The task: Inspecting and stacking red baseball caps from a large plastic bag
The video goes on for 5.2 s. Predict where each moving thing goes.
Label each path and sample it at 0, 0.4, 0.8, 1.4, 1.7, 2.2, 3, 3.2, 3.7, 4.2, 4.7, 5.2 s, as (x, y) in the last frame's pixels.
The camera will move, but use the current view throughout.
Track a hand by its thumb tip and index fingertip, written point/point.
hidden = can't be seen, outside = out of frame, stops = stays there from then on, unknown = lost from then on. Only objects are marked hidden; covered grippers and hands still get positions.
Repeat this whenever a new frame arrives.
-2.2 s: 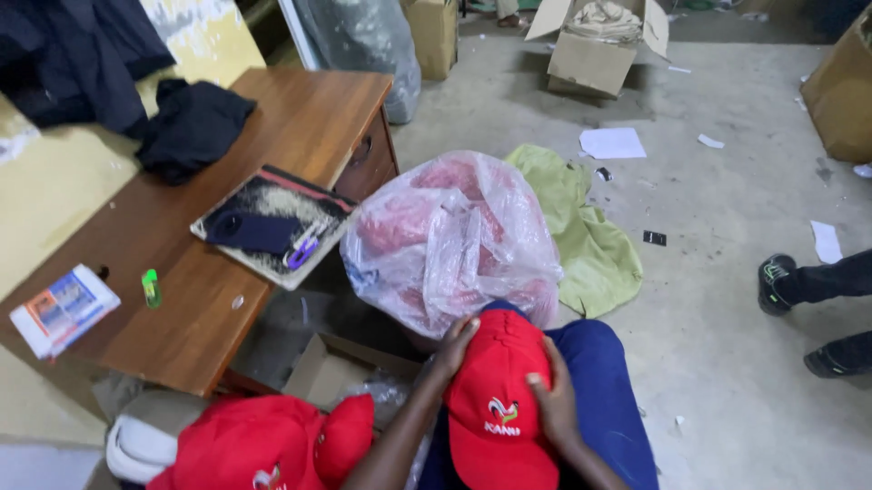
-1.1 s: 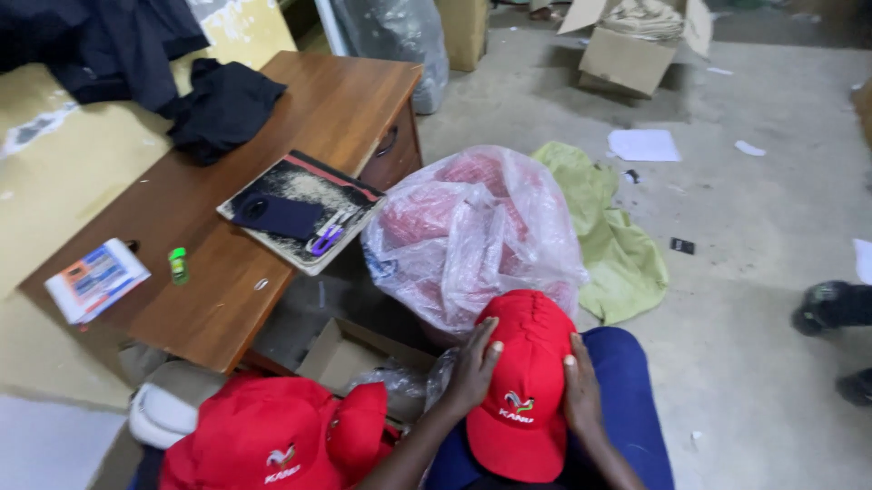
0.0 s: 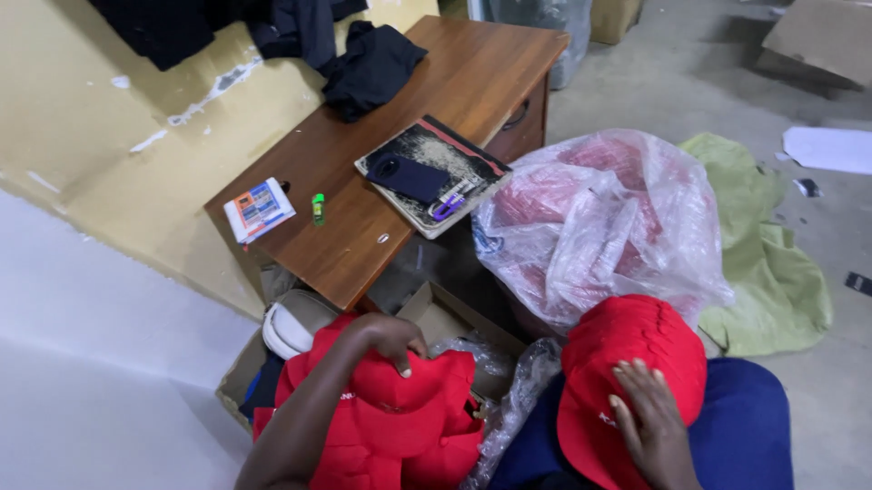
stack of red baseball caps: (629, 381) (635, 370) (630, 362) (632, 393) (629, 394) (645, 374) (639, 396) (637, 398) (628, 376) (629, 378) (631, 387) (640, 392)
red KANU baseball cap: (395, 395) (546, 428) (631, 411) (630, 415) (629, 416) (658, 441) hidden hidden hidden hidden hidden hidden
red KANU baseball cap: (456, 381) (456, 381) (456, 381) (456, 381) (445, 398) (635, 411) (681, 432) (662, 432) (628, 403) (625, 398) (639, 412) (683, 433)
red KANU baseball cap: hidden (355, 364) (355, 364) (355, 364) (355, 364) (355, 364) (355, 364) (355, 364) (355, 364) (353, 379) (360, 376) (486, 384)
left hand: (398, 373)/(421, 364) (594, 406)/(619, 415) (662, 347)/(664, 347) (486, 357)/(504, 348) (448, 374)/(463, 378) (552, 338)/(552, 342) (647, 379)/(653, 357) (637, 376)/(650, 356) (413, 334)/(407, 341) (385, 327)/(382, 328) (377, 310)/(372, 315) (500, 352)/(482, 349)
right hand: (610, 405)/(619, 373) (628, 437)/(617, 408) (701, 393)/(694, 392) (623, 394)/(650, 358) (635, 390)/(648, 357) (711, 382)/(669, 368) (651, 407)/(672, 369) (638, 405)/(663, 374) (615, 398)/(643, 368) (615, 398)/(643, 371) (616, 400)/(643, 372) (619, 390)/(646, 364)

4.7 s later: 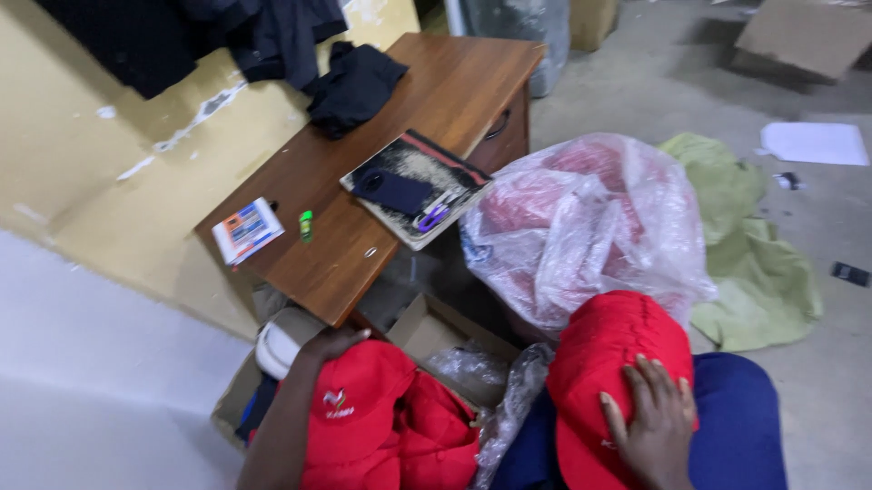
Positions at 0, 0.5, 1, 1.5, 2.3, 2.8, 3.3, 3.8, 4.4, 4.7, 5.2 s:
stack of red baseball caps: (620, 384) (629, 389) (646, 341) (644, 392) (646, 354) (653, 342) (657, 337) (653, 326) (657, 320) (656, 319) (655, 312)
red KANU baseball cap: (616, 408) (647, 422) hidden hidden hidden hidden hidden hidden hidden hidden hidden
red KANU baseball cap: (354, 397) (471, 394) (651, 443) (651, 446) (659, 404) hidden hidden hidden hidden hidden hidden
left hand: (368, 330)/(364, 335) (488, 361)/(471, 359) (684, 363)/(666, 368) (646, 364)/(639, 354) (630, 353)/(640, 345) (636, 336)/(643, 338) (641, 325)/(648, 327) (634, 311)/(641, 317) (650, 303)/(648, 315) (645, 289)/(654, 294) (653, 281)/(658, 286)
right hand: (606, 399)/(630, 368) (609, 388)/(632, 360) (769, 388)/(697, 375) (708, 399)/(694, 403) (706, 380)/(699, 366) (650, 387)/(662, 380) (650, 378)/(673, 355) (646, 372)/(667, 345) (642, 370)/(666, 329) (640, 368)/(666, 323) (633, 364)/(667, 301)

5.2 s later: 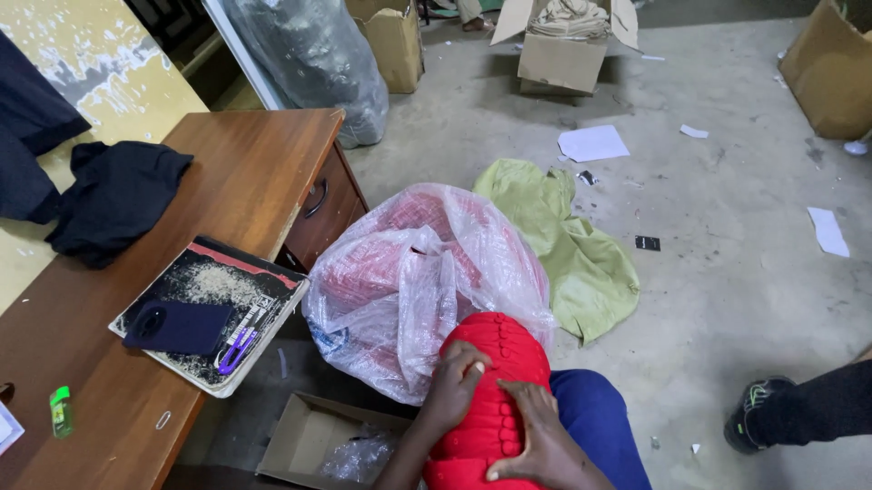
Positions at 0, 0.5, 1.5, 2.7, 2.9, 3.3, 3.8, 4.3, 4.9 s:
stack of red baseball caps: (490, 402) (488, 393) (487, 378) (492, 374) (492, 375) (492, 375) (489, 374) (485, 391) (497, 434)
left hand: (480, 367)/(487, 368) (481, 353)/(489, 356) (488, 342)/(483, 351) (490, 326)/(485, 340) (488, 321)/(491, 324) (491, 320)/(489, 329) (487, 300)/(483, 302) (491, 322)/(489, 337) (450, 348)/(456, 342)
right hand: (485, 477)/(499, 383) (495, 409)/(503, 368) (495, 383)/(507, 339) (498, 361)/(510, 335) (500, 363)/(512, 330) (495, 362)/(510, 319) (491, 369)/(509, 325) (492, 371)/(506, 331) (511, 365)/(515, 351)

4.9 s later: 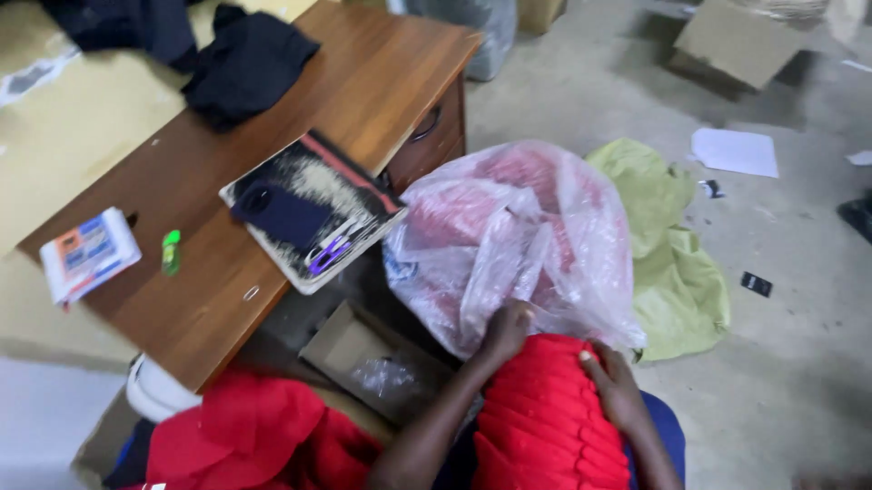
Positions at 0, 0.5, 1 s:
stack of red baseball caps: (548, 415) (550, 427) (549, 451)
left hand: (523, 321)/(529, 317) (447, 415)/(447, 417) (419, 397)/(426, 404)
right hand: (586, 357)/(589, 345) (589, 355)/(588, 343) (596, 380)/(592, 364)

